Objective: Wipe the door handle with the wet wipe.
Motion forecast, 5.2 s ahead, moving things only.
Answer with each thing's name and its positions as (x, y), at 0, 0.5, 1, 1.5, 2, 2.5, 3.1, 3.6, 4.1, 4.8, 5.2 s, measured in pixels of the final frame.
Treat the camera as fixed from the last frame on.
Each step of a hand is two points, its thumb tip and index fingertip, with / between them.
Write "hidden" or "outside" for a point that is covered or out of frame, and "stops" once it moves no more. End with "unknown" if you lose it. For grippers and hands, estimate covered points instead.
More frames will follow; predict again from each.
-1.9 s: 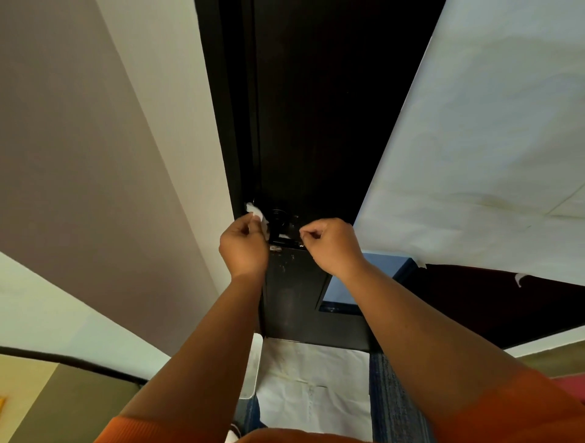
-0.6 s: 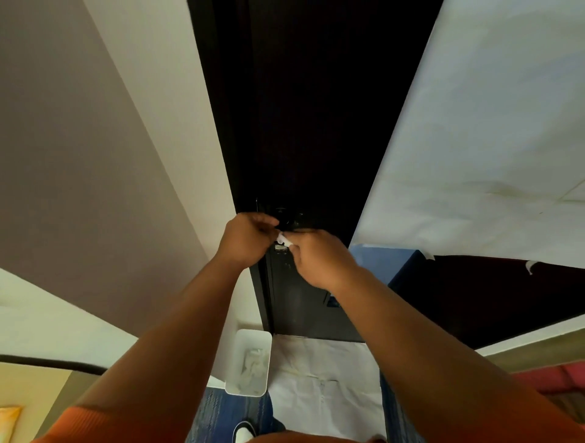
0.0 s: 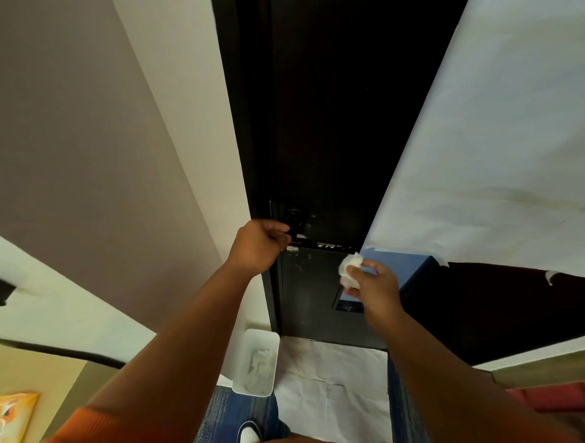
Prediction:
white wet wipe: (350, 270) (296, 252) (302, 234) (302, 235) (334, 239) (312, 234) (316, 231) (311, 257) (301, 251) stops
left hand: (286, 239)/(288, 230) (281, 241)/(287, 233) (278, 238)/(284, 233) (286, 235)/(287, 228) (289, 239)/(287, 227) (283, 243)/(284, 235) (278, 245)/(278, 239) (276, 256)/(275, 252) (285, 257)/(289, 258) stops
right hand: (350, 269)/(356, 263) (295, 248)/(287, 243) (309, 238)/(293, 232) (301, 235)/(292, 229) (342, 242)/(335, 232) (323, 231)/(311, 226) (327, 232)/(312, 227) (315, 252)/(316, 251) (303, 259)/(304, 251) stops

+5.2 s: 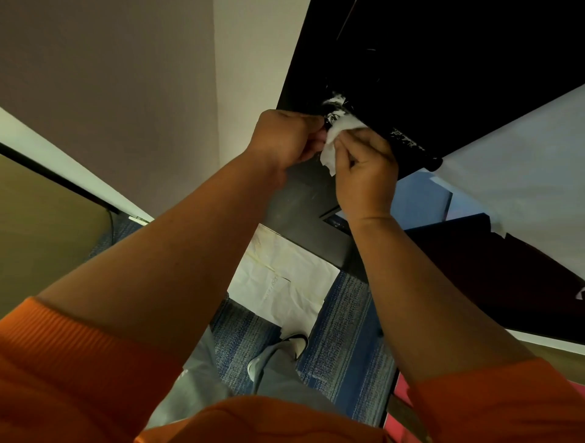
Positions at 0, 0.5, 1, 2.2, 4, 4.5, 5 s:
white wet wipe: (337, 135) (333, 131) (332, 132) (341, 120) (337, 184) (332, 138) (321, 149)
left hand: (317, 123)/(324, 130) (313, 125)/(322, 132) (311, 115)/(320, 129) (325, 125)/(336, 114) (299, 179)/(306, 173) (322, 124)/(323, 145) (311, 130)/(315, 145)
right hand: (343, 140)/(343, 134) (332, 141)/(337, 129) (335, 139)/(335, 131) (322, 133)/(327, 126) (354, 177)/(352, 170) (339, 131)/(338, 122) (333, 120)/(322, 111)

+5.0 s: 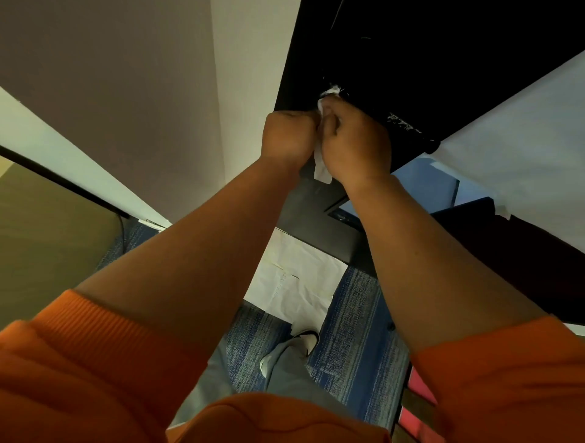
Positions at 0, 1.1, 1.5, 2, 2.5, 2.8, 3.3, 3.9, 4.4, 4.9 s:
white wet wipe: (321, 139) (324, 138) (331, 125) (330, 131) (321, 130) (339, 147) (334, 156) (339, 101) (328, 143) (330, 96)
left hand: (310, 121)/(315, 136) (317, 116)/(320, 119) (317, 111)/(321, 119) (319, 117)/(327, 121) (316, 119)/(321, 128) (323, 114)/(328, 122) (323, 112)/(328, 121) (318, 118)/(323, 125) (322, 112)/(328, 118) (311, 120)/(314, 135)
right hand: (331, 109)/(320, 102) (334, 119)/(317, 119) (333, 118)/(317, 110) (338, 121)/(336, 110) (330, 111)/(321, 105) (352, 143)/(347, 130) (350, 141)/(342, 134) (334, 121)/(327, 106) (345, 130)/(338, 118) (334, 108)/(314, 113)

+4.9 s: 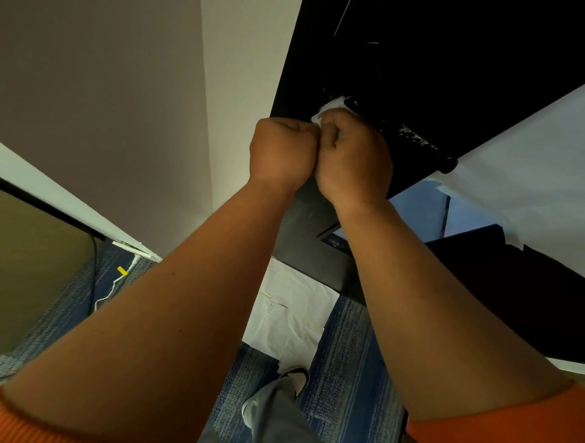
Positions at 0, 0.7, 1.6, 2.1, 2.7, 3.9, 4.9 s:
white wet wipe: (330, 109) (343, 180) (314, 182) (327, 107) (337, 109) (319, 185) (337, 108)
left hand: (309, 135)/(311, 152) (320, 133)/(327, 132) (309, 168)/(315, 163) (327, 109)/(334, 128) (332, 116)/(335, 110) (321, 161)/(319, 160) (323, 126)/(322, 147)
right hand: (335, 123)/(312, 127) (356, 172)/(342, 159) (324, 173)/(317, 164) (330, 136)/(321, 140) (328, 138)/(322, 137) (323, 165)/(323, 159) (344, 132)/(336, 101)

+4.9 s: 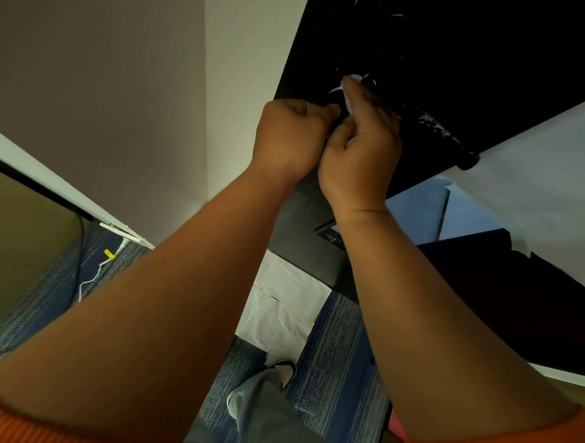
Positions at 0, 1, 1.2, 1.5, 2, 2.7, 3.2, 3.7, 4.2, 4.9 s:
white wet wipe: (350, 91) (342, 78) (355, 118) (340, 78) (348, 80) (339, 133) (334, 143) (312, 114) (319, 95) (349, 76)
left hand: (333, 111)/(330, 134) (314, 124)/(316, 143) (323, 125)/(329, 126) (319, 122)/(323, 136) (320, 111)/(327, 120) (301, 113)/(309, 119) (323, 127)/(317, 141) (316, 114)/(309, 120) (316, 100)/(326, 101) (343, 99)/(351, 94)
right hand: (356, 119)/(349, 83) (327, 121)/(324, 81) (359, 146)/(356, 101) (338, 119)/(325, 87) (348, 134)/(339, 90) (334, 146)/(347, 116) (373, 161)/(347, 142) (348, 131)/(342, 123) (338, 125)/(330, 122) (345, 131)/(336, 124)

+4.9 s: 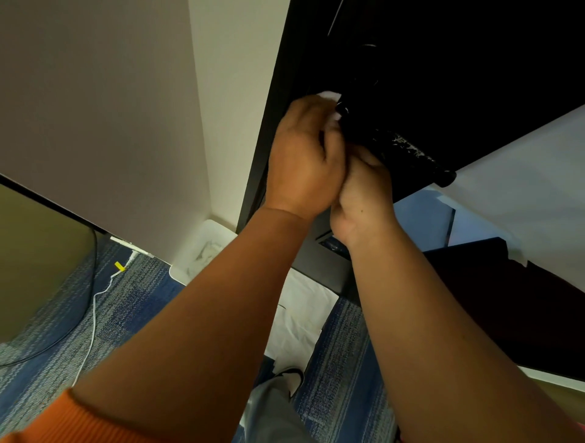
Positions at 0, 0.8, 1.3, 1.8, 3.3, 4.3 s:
white wet wipe: (330, 99) (313, 118) (329, 110) (320, 179) (294, 204) (217, 237)
left hand: (324, 121)/(334, 115) (315, 121)/(322, 118) (319, 116)/(327, 110) (313, 184)/(324, 180) (320, 130)/(326, 145) (203, 242)/(202, 236)
right hand: (331, 149)/(322, 142) (321, 148)/(318, 139) (330, 149)/(324, 142) (316, 195)/(316, 184) (299, 197)/(300, 192) (222, 244)/(221, 242)

